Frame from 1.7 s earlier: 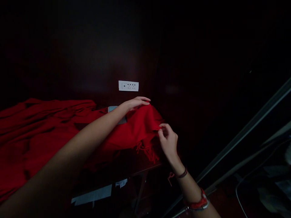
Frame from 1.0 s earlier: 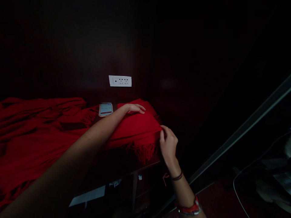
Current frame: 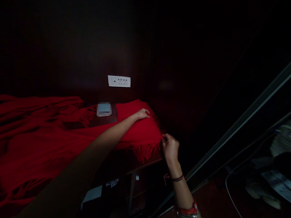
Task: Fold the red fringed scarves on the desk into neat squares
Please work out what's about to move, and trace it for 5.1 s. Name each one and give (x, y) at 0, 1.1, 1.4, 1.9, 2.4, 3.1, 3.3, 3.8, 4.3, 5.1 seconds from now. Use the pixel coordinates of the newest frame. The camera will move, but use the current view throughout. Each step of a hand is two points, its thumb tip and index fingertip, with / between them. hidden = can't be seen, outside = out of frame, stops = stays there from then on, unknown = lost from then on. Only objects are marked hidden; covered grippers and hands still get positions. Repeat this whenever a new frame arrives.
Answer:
red fringed scarf: (66, 144) (61, 148) (34, 147) (42, 138) (16, 144) (6, 147) outside outside (8, 150) (6, 150)
left hand: (149, 117)/(150, 115) (50, 162)/(56, 136) outside/(1, 139) unknown
right hand: (165, 139)/(160, 137) (141, 141)/(140, 132) (141, 140)/(141, 132) (141, 140)/(141, 131) (142, 141)/(142, 132) (94, 147)/(97, 139) (100, 142)/(100, 140) (109, 121)/(110, 124) (112, 119)/(113, 122) (117, 146)/(114, 140)

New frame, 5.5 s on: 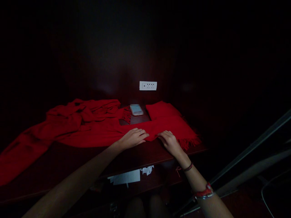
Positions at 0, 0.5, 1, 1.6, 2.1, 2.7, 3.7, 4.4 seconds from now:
left hand: (145, 141)/(147, 137) (142, 138)/(143, 138) (149, 137)/(147, 136) (151, 139)/(151, 136) (152, 137)/(151, 137) (144, 137)/(144, 137) (135, 139)/(134, 132) (135, 134)/(132, 135)
right hand: (159, 137)/(156, 137) (159, 137)/(157, 136) (159, 135)/(157, 135) (157, 137)/(158, 137) (155, 138)/(156, 139) (152, 140)/(151, 135) (143, 138)/(143, 135) (140, 133)/(141, 134)

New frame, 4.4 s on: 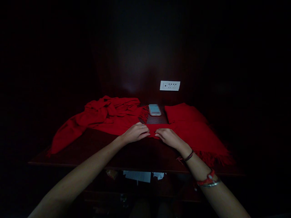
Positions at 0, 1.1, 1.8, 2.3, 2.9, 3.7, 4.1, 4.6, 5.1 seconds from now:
red fringed scarf: (117, 126) (117, 125) (114, 124) (115, 123) (112, 122) (121, 124) (120, 121) (116, 136) (125, 137)
left hand: (150, 135)/(147, 135) (148, 133)/(147, 131) (143, 128)/(141, 127) (141, 126)/(139, 127) (136, 124)/(136, 123) (129, 121)/(130, 122) (116, 116)/(118, 115) (108, 138)/(105, 136) (144, 128)/(143, 128)
right hand: (155, 135)/(156, 136) (153, 133)/(153, 134) (146, 132)/(146, 130) (149, 128)/(149, 130) (151, 124)/(151, 127) (151, 123)/(150, 125) (151, 121)/(149, 122) (147, 150)/(144, 152) (154, 148)/(150, 149)

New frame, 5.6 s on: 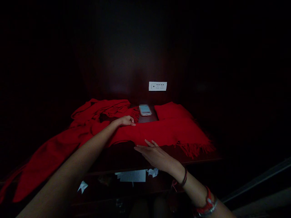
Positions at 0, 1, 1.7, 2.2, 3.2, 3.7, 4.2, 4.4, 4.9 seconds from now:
red fringed scarf: (117, 136) (125, 135) (121, 132) (115, 131) (109, 127) (115, 127) (109, 121) (111, 108) (109, 110)
left hand: (135, 126)/(132, 126) (147, 124)/(147, 124) (153, 129)/(157, 124) (148, 137)/(154, 130) (125, 129)/(129, 124) (104, 124)/(116, 117) unknown
right hand: (144, 155)/(134, 149) (145, 156)/(134, 150) (150, 153)/(149, 141) unknown

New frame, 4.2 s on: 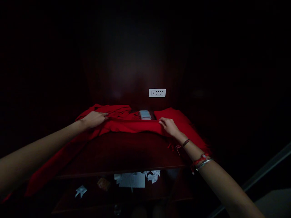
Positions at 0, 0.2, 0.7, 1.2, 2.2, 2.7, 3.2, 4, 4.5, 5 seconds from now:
red fringed scarf: (111, 125) (113, 113) (112, 115) (115, 116) (114, 117) (110, 108) (111, 133) (122, 137) (122, 130) (120, 126)
right hand: (160, 122)/(159, 122) (162, 125)/(158, 122) (173, 138)/(170, 131) (185, 138)/(184, 138) (195, 127)/(189, 127) (195, 92)/(193, 95) (189, 106)/(185, 109) (193, 94)/(187, 97) (198, 95)/(194, 97) (203, 95)/(197, 96)

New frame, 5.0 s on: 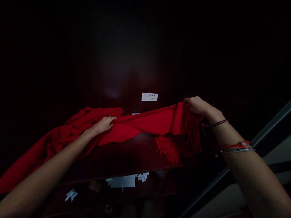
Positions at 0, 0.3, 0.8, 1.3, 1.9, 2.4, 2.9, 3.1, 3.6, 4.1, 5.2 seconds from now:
red fringed scarf: (111, 131) (110, 122) (105, 129) (105, 139) (105, 141) (103, 141) (100, 133) (100, 131) (102, 131) (102, 138) (105, 138)
left hand: (112, 125)/(117, 122) (96, 117)/(100, 115) (82, 132)/(96, 130) (83, 140)/(92, 139) (79, 142)/(86, 138) (163, 131)/(162, 123) (157, 113)/(160, 114) (157, 111)/(159, 112) (158, 106)/(158, 107) unknown
right hand: (187, 105)/(183, 105) (183, 106)/(180, 107) (174, 133)/(169, 131) (178, 134)/(173, 129) (176, 150)/(173, 148) (170, 124)/(167, 120) (177, 115)/(173, 115) (176, 112)/(175, 112) (177, 107)/(175, 107) (184, 150)/(179, 145) (174, 128)/(172, 127)

